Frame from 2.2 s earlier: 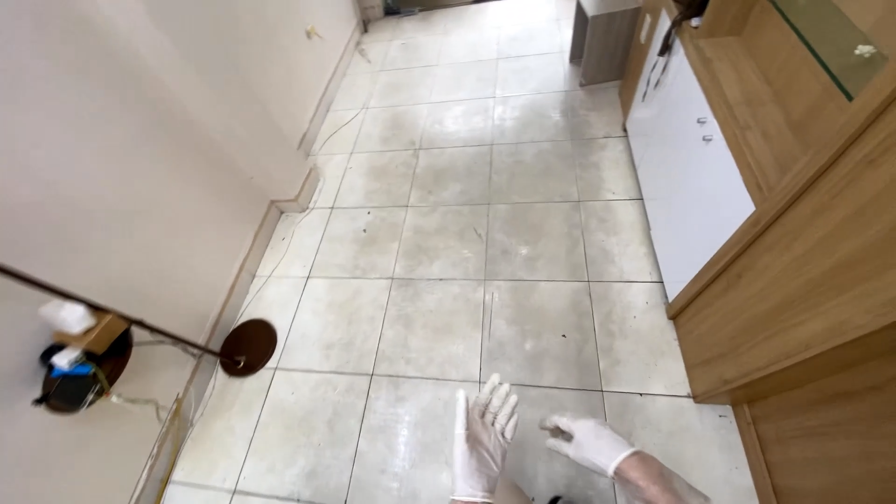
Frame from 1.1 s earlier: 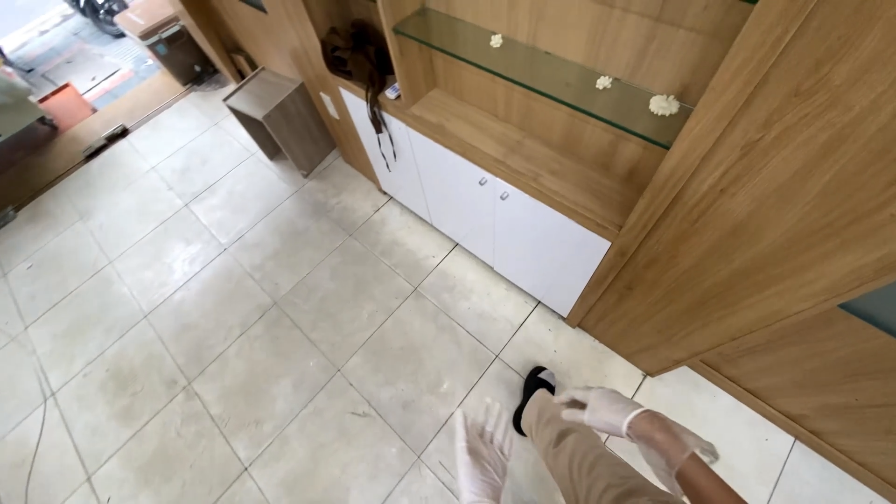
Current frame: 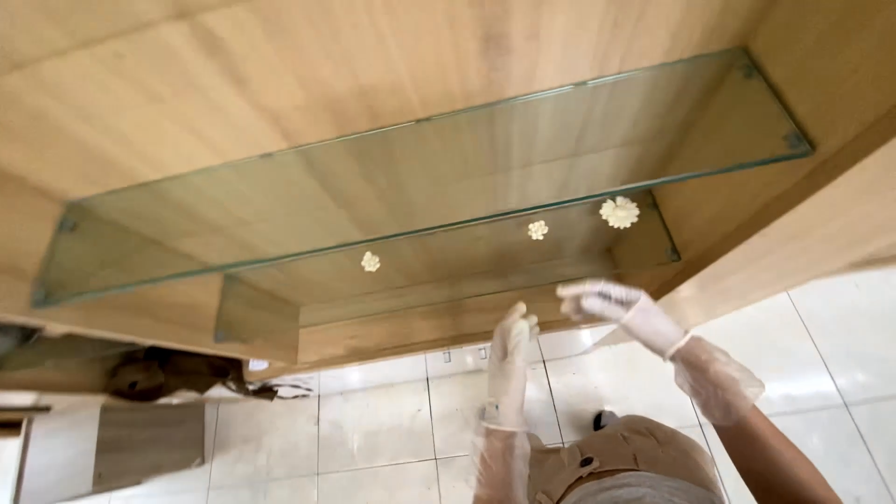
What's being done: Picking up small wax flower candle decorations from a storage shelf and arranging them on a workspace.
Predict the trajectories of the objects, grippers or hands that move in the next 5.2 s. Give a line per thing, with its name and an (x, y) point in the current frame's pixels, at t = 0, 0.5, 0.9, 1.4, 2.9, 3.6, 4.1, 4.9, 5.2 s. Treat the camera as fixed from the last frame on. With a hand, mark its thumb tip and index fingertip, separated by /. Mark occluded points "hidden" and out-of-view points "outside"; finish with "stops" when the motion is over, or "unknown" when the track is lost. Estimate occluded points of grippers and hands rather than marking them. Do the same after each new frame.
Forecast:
large cream wax flower: (619, 211) (619, 211) (625, 216) (613, 222) (677, 307) outside outside outside outside
left hand: (519, 328)/(522, 311) (644, 235)/(620, 199) (641, 230)/(609, 191) (633, 233)/(600, 192) (686, 292)/(682, 281) outside outside outside outside
right hand: (582, 309)/(567, 296) (623, 235)/(650, 195) (633, 224)/(646, 188) (612, 234)/(632, 202) (669, 318)/(703, 287) outside outside outside outside

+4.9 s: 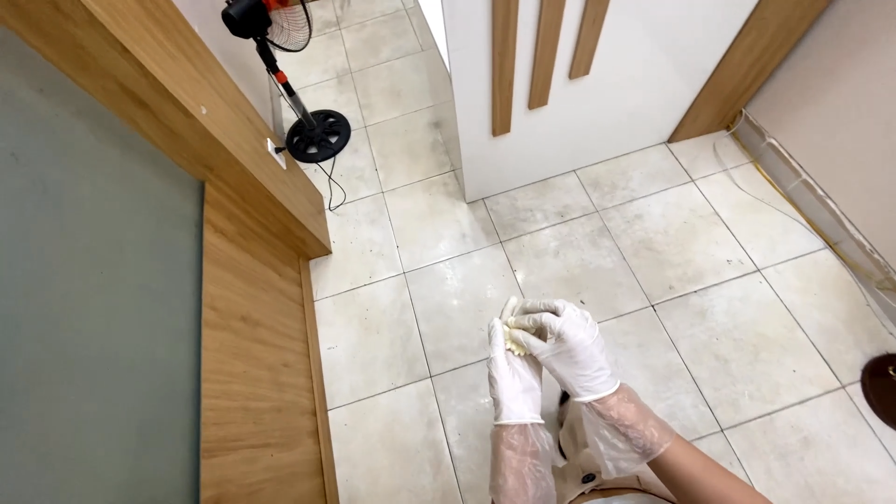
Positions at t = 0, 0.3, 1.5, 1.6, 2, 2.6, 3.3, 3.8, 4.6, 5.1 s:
large cream wax flower: (514, 339) (450, 290) (386, 60) (366, 42) (321, 6) outside outside outside outside outside
left hand: (491, 325)/(512, 302) (429, 282)/(447, 262) (375, 54)/(394, 51) (357, 38)/(377, 34) (312, 0)/(333, 0) outside outside outside outside outside
right hand: (511, 333)/(516, 319) (446, 279)/(447, 269) (383, 46)/(384, 45) (364, 30)/(367, 29) outside outside outside outside outside outside

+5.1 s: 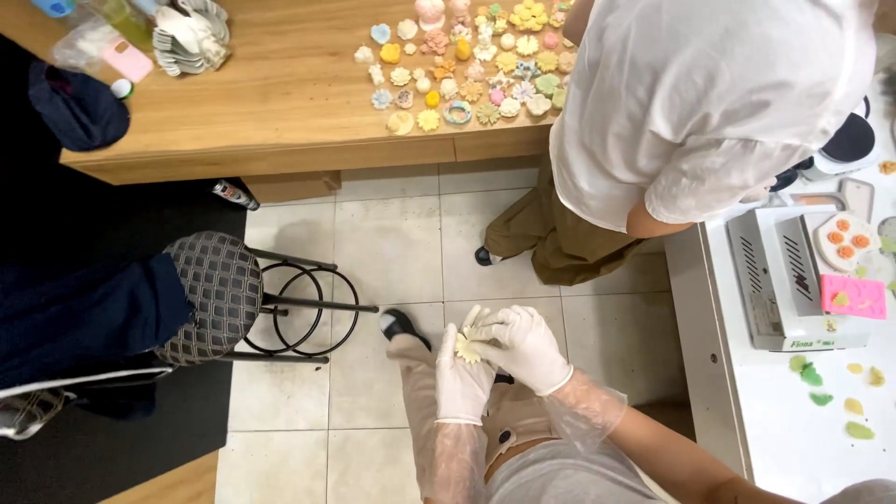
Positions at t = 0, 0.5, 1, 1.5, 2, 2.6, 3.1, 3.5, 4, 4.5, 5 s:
large cream wax flower: (468, 347) (424, 242) (320, 161) (332, 117) (347, 74) (360, 38) (366, 30) (363, 20) stops
left hand: (447, 326)/(475, 306) (419, 229)/(450, 221) (311, 164)/(345, 163) (331, 136)/(352, 145) (341, 45)/(358, 50) (361, 31)/(363, 36) (368, 24)/(365, 29) (357, 15)/(355, 17) (319, 23)/(323, 24) (241, 90)/(245, 94) (222, 158)/(217, 172)
right hand: (471, 354)/(472, 342) (423, 249)/(425, 238) (325, 165)/(325, 159) (324, 108)/(328, 101) (334, 31)/(338, 23) (364, 10)/(367, 3) (376, 18)/(382, 14) (373, 18)/(379, 14) (342, 26)/(347, 20) (292, 4)/(292, 0) (278, 77)/(274, 78)

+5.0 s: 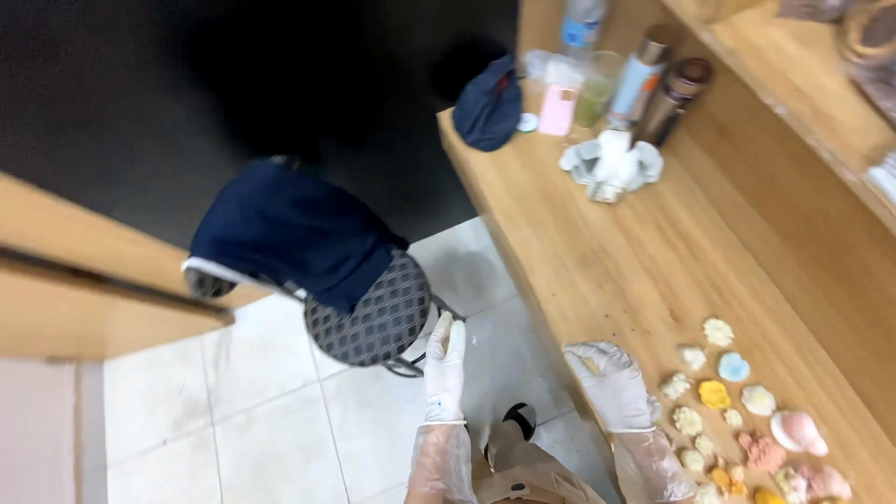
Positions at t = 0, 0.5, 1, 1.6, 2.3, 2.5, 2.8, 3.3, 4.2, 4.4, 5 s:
left hand: (459, 330)/(449, 316) outside outside outside outside outside outside outside unknown
right hand: (570, 359)/(568, 350) (356, 462)/(359, 445) outside outside outside outside outside outside outside unknown

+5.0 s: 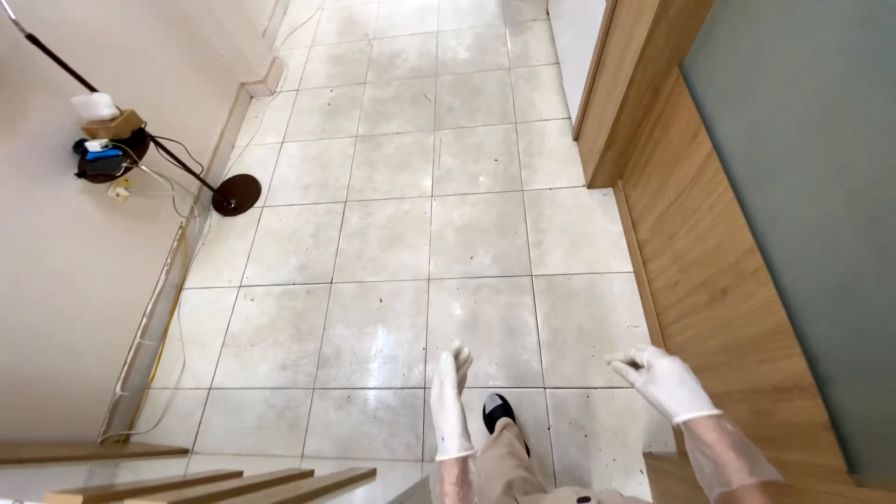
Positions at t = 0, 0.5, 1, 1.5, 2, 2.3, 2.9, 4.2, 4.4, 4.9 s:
left hand: (443, 360)/(454, 346) (377, 284)/(392, 280) (329, 176)/(336, 186) (446, 19)/(445, 17) outside/(468, 3) outside outside outside outside outside
right hand: (613, 369)/(612, 365) (500, 278)/(501, 280) (498, 98)/(499, 89) (552, 3)/outside outside outside outside outside outside outside

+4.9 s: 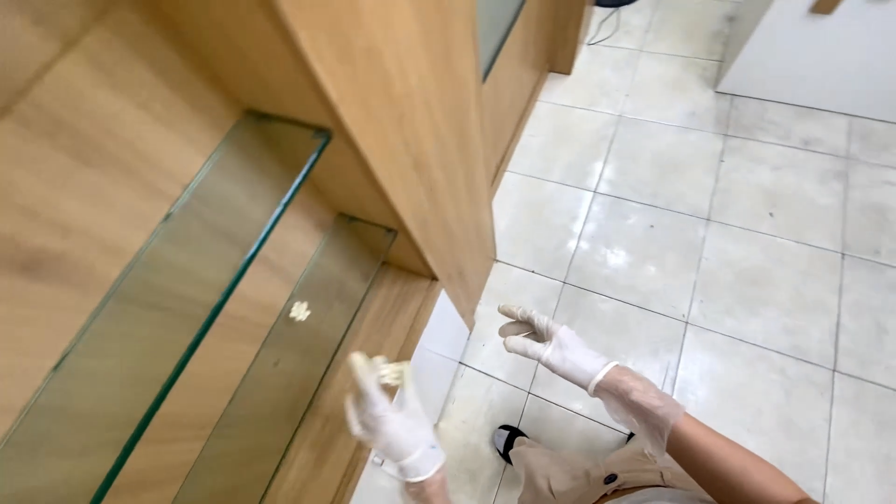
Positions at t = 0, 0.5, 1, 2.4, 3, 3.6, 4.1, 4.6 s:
small cream wax flower: (393, 372) (837, 297) outside hidden hidden outside outside outside
left hand: (401, 374)/(354, 359) (866, 311)/(870, 249) outside outside outside outside outside outside
right hand: (509, 342)/(502, 314) (851, 294)/(822, 282) outside outside outside outside outside outside

